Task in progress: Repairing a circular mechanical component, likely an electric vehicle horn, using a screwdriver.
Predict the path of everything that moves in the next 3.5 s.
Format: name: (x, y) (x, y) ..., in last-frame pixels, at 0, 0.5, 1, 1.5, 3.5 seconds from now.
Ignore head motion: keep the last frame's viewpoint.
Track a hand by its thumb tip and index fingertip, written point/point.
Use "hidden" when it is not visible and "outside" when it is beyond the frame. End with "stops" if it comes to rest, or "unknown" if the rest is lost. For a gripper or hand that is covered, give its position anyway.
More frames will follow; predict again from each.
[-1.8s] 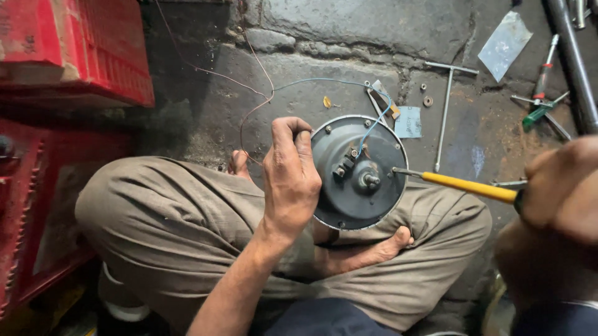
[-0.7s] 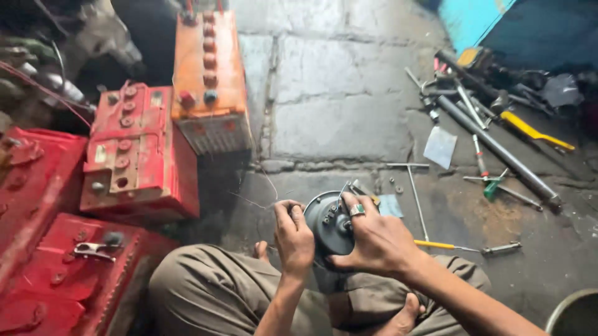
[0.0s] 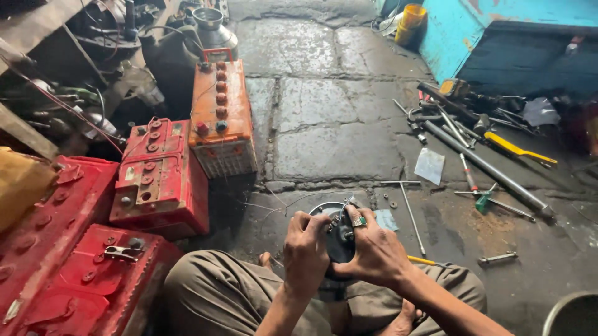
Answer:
yellow screwdriver with green handle: (417, 259) (417, 259) (417, 259) (417, 259) (447, 225)
left hand: (322, 227)/(327, 219) (324, 237)/(336, 223) (326, 237)/(338, 225) (333, 233)/(338, 225) (312, 221)/(308, 212)
right hand: (334, 267)/(348, 201) (336, 273)/(355, 202) (338, 273)/(355, 203) (340, 272)/(357, 203) (457, 184)/(457, 196)

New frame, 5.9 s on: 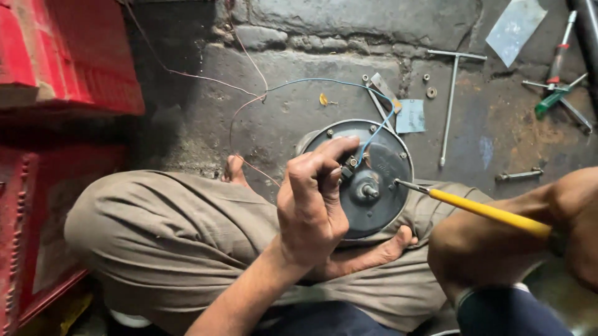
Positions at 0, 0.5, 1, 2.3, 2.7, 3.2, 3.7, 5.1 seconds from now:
round dark metal horn: (360, 180) (362, 185) (394, 183) (431, 207) (448, 221) (446, 229) (442, 231) (448, 228)
thin pink wire: (233, 121) (227, 124) (265, 137) (288, 165) (287, 188) (279, 198) (277, 191) (293, 183)
left hand: (340, 165)/(333, 157) (341, 169)/(335, 161) (326, 135)/(327, 133) (425, 196)/(451, 179) (444, 218)/(476, 196) (452, 228)/(490, 207) (454, 217)/(476, 210) (465, 204)/(478, 195)

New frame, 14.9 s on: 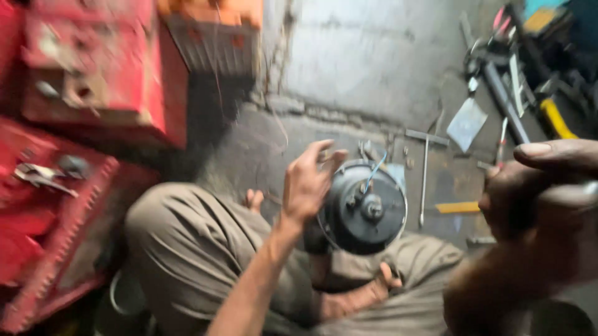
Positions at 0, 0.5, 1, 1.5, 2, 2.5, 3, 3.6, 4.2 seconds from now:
round dark metal horn: (363, 207) (397, 197) (397, 197) (398, 198) (392, 190) (392, 198) (391, 201) (390, 204) (381, 198)
yellow screwdriver with green handle: hidden (422, 271) (440, 261) hidden hidden hidden hidden hidden hidden
thin pink wire: hidden (294, 167) (294, 167) (308, 157) (309, 156) (298, 162) (293, 168) (293, 171) (286, 161)
left hand: (341, 155)/(331, 145) (429, 280)/(380, 182) (415, 269)/(418, 241) (363, 185)/(368, 174) (372, 176)/(378, 166) (380, 189)/(388, 177) (380, 193)/(392, 184) (378, 186)/(386, 177) (360, 170)/(365, 163)

